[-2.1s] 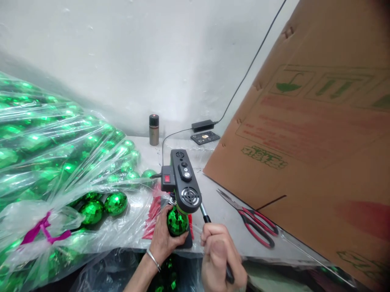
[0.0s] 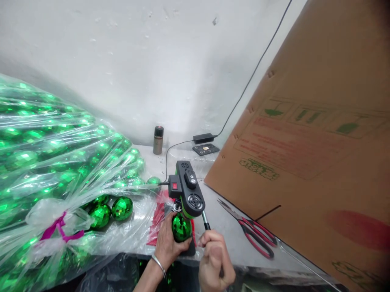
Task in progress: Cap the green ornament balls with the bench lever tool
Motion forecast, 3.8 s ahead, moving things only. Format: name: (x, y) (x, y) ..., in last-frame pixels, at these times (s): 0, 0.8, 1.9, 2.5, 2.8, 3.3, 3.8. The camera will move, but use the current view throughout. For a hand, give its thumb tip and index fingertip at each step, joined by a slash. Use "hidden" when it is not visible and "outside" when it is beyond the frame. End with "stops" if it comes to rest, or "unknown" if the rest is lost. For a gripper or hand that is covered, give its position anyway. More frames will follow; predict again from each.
green faceted ornament ball: (122, 208) (128, 205) hidden (181, 227) stops
metal press lever with black grip: (212, 243) (218, 238) (224, 233) (223, 235) (219, 240) stops
left hand: (186, 235)/(176, 213) (132, 196)/(129, 194) unknown
right hand: (216, 241)/(202, 256) (217, 229)/(209, 251) (219, 221)/(213, 244) (217, 227)/(213, 246) (214, 237)/(207, 254) (213, 240)/(206, 253) (213, 240)/(205, 254)

